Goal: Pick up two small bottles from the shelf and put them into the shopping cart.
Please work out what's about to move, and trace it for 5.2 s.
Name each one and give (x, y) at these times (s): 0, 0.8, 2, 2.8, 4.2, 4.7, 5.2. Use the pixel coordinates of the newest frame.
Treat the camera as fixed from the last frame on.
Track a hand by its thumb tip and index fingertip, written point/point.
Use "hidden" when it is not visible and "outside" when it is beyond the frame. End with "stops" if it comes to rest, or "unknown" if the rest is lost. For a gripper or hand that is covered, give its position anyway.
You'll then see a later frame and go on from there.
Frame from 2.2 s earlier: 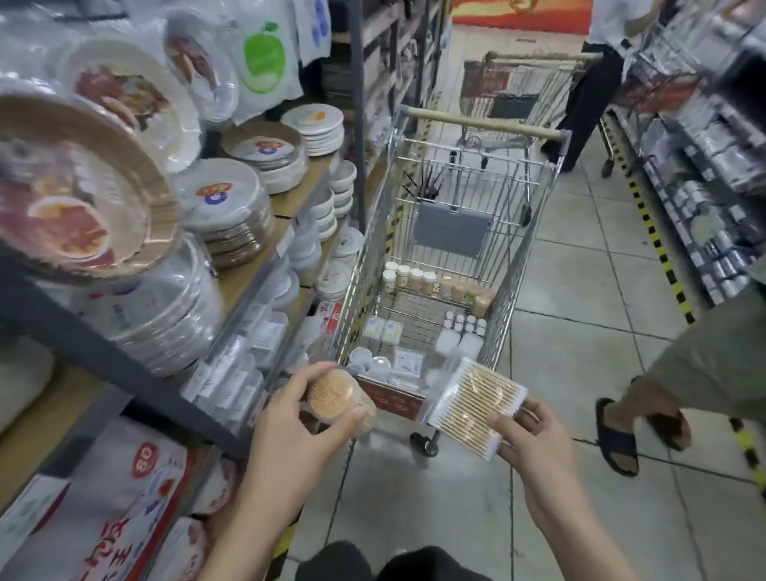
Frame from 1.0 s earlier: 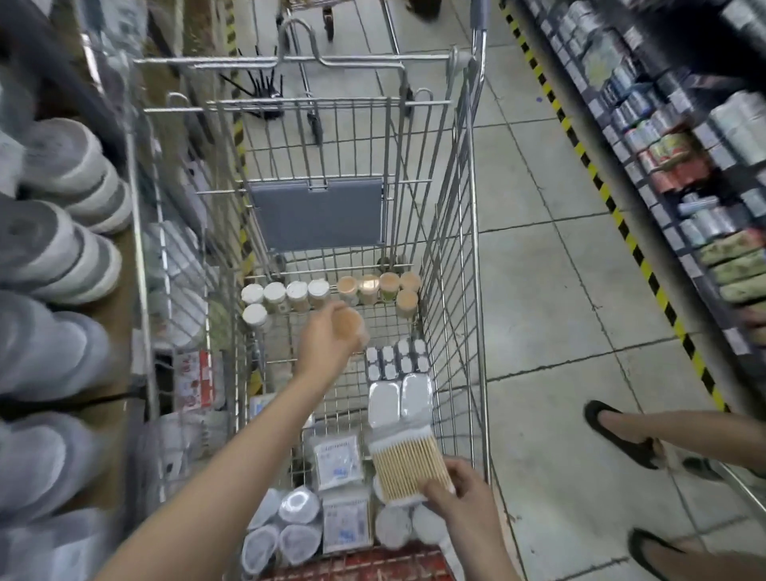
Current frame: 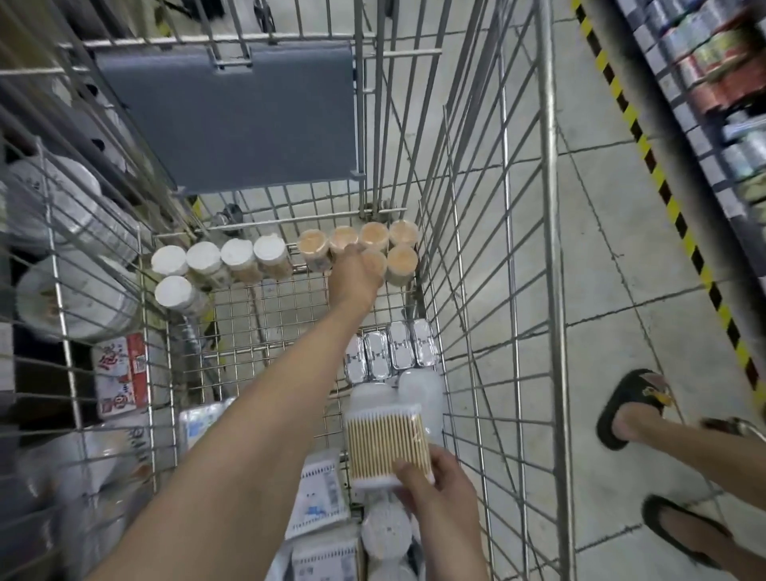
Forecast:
flat pack of cotton swabs: (387, 444) (373, 463) outside outside hidden hidden hidden
left hand: (376, 271)/(365, 251) (271, 388)/(275, 370) outside outside unknown
right hand: (396, 465)/(400, 452) (388, 483)/(397, 456) outside/(347, 547) outside unknown

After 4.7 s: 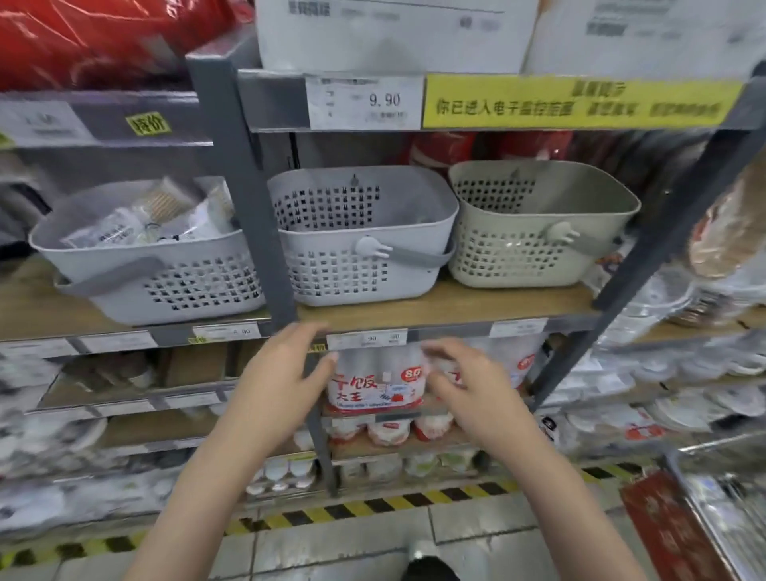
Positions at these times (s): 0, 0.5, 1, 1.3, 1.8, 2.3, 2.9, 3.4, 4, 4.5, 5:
clear dental floss box: hidden hidden (317, 218) (317, 218) (331, 216) (344, 215) (392, 184) (537, 308) outside outside (764, 482)
clear dental floss box: hidden hidden hidden hidden hidden (391, 214) (479, 225) (634, 364) outside outside outside
left hand: (336, 340)/(332, 305) (353, 241)/(339, 235) (343, 232)/(342, 249) (339, 228)/(340, 245) (313, 248)/(308, 238) (340, 210)/(329, 193) (393, 194)/(378, 169) (529, 307)/(536, 300) outside/(762, 468) outside (751, 482)/(743, 475)
right hand: (426, 350)/(418, 324) (433, 216)/(427, 226) (402, 221)/(413, 235) (359, 255)/(355, 256) (373, 254)/(369, 257) (397, 212)/(392, 201) (480, 231)/(485, 201) (635, 382)/(645, 363) outside outside outside

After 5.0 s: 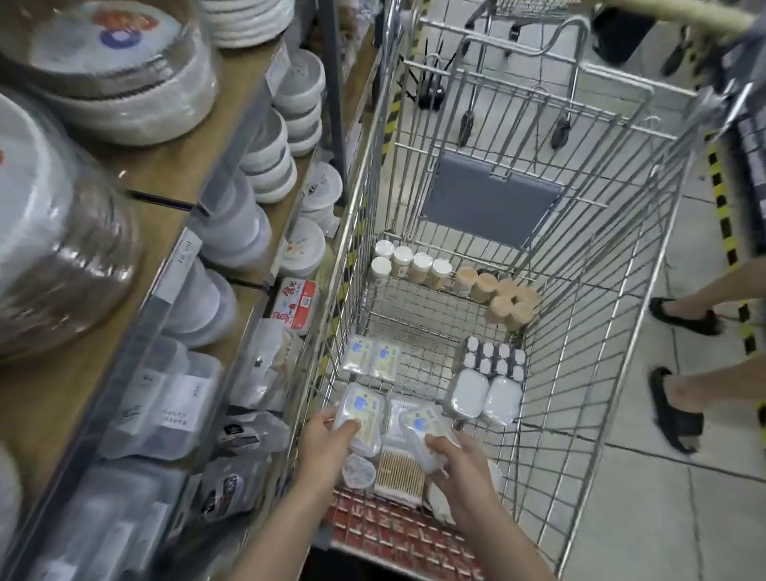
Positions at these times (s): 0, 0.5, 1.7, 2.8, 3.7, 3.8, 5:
clear dental floss box: (360, 417) (364, 354) (355, 350) (368, 456) hidden hidden hidden
clear dental floss box: (429, 435) (399, 369) (384, 357) (405, 465) hidden hidden hidden
left hand: (356, 419)/(348, 408) (360, 363)/(350, 351) (361, 378)/(358, 368) outside unknown
right hand: (422, 444)/(430, 427) (399, 376)/(410, 372) (395, 370)/(402, 363) outside/(384, 565) unknown

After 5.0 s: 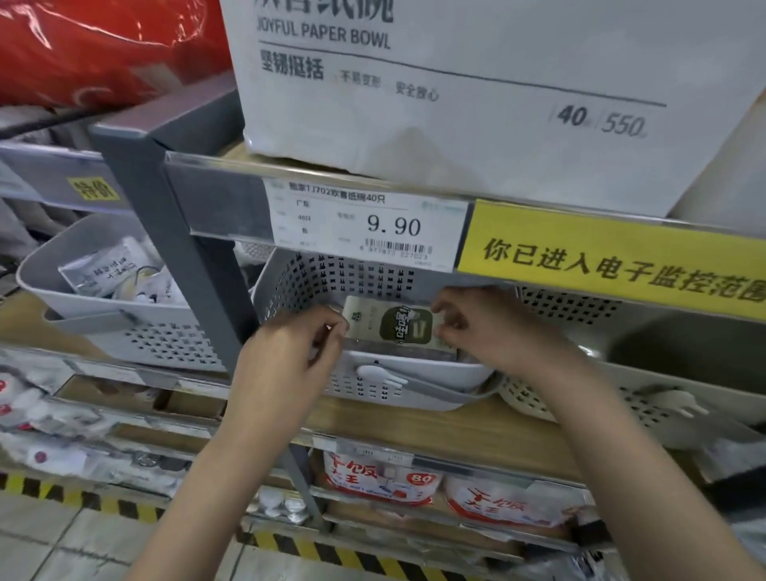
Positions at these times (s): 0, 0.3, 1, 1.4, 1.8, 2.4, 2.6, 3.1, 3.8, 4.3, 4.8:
clear toothpick jar with green label: hidden hidden hidden hidden hidden (376, 367) (376, 367) (367, 338) (352, 291) (346, 283) (345, 280)
left hand: (337, 331)/(342, 336) (341, 318)/(340, 309) unknown
right hand: (436, 325)/(432, 305) (447, 358)/(441, 323) (449, 343)/(442, 323) (450, 347)/(437, 315) (458, 352)/(459, 351) (455, 353)/(453, 347) (431, 353)/(423, 355) (422, 362)/(419, 370) (418, 364)/(409, 363) (420, 359)/(413, 358) (410, 326)/(404, 302)

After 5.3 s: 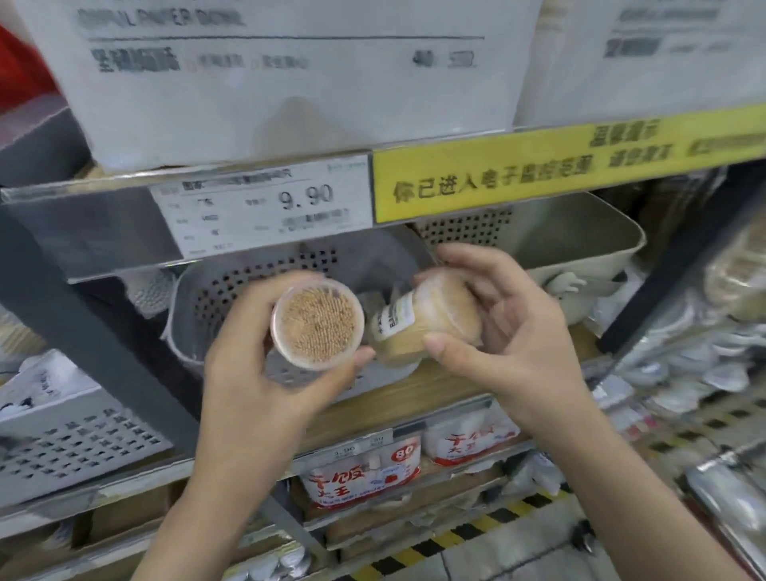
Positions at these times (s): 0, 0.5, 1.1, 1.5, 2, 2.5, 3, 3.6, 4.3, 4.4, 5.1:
clear toothpick jar with green label: (317, 325) (639, 429) outside outside outside outside outside outside outside outside hidden
clear toothpick jar: (427, 317) (736, 493) outside outside outside outside outside outside outside outside hidden
left hand: (379, 355)/(335, 286) (702, 481)/(669, 417) outside outside outside outside outside outside outside outside (685, 560)/(659, 526)
right hand: (421, 341)/(431, 257) outside/(764, 440) outside outside outside outside outside outside outside outside outside

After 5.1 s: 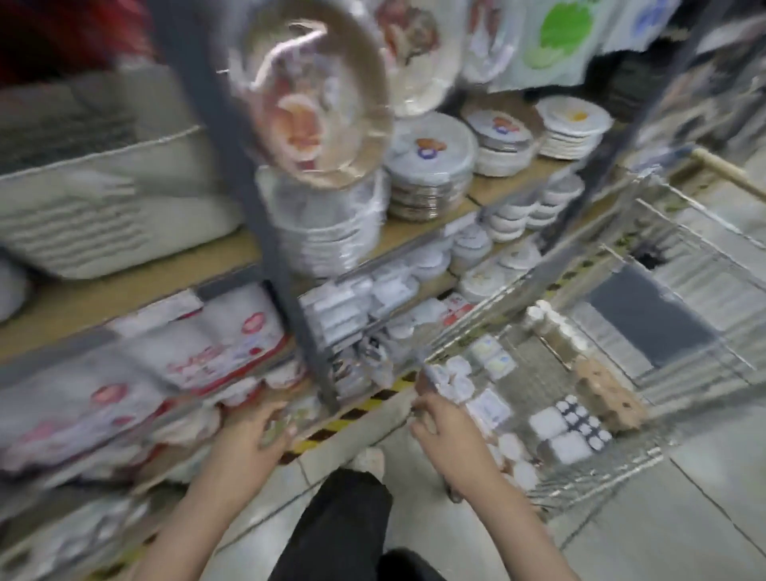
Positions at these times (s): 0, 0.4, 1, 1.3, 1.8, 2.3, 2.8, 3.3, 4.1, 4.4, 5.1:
white-capped toothpick bottle: hidden hidden hidden outside hidden hidden hidden outside outside outside (213, 391)
cotton swab pack with blue label: hidden hidden hidden hidden hidden hidden hidden outside outside outside (370, 468)
left hand: (285, 430)/(283, 407) outside outside outside outside outside outside outside outside outside (260, 403)/(261, 376)
right hand: (404, 415)/(400, 396) (114, 494)/(114, 468) outside outside outside outside outside outside outside outside (377, 448)/(403, 431)

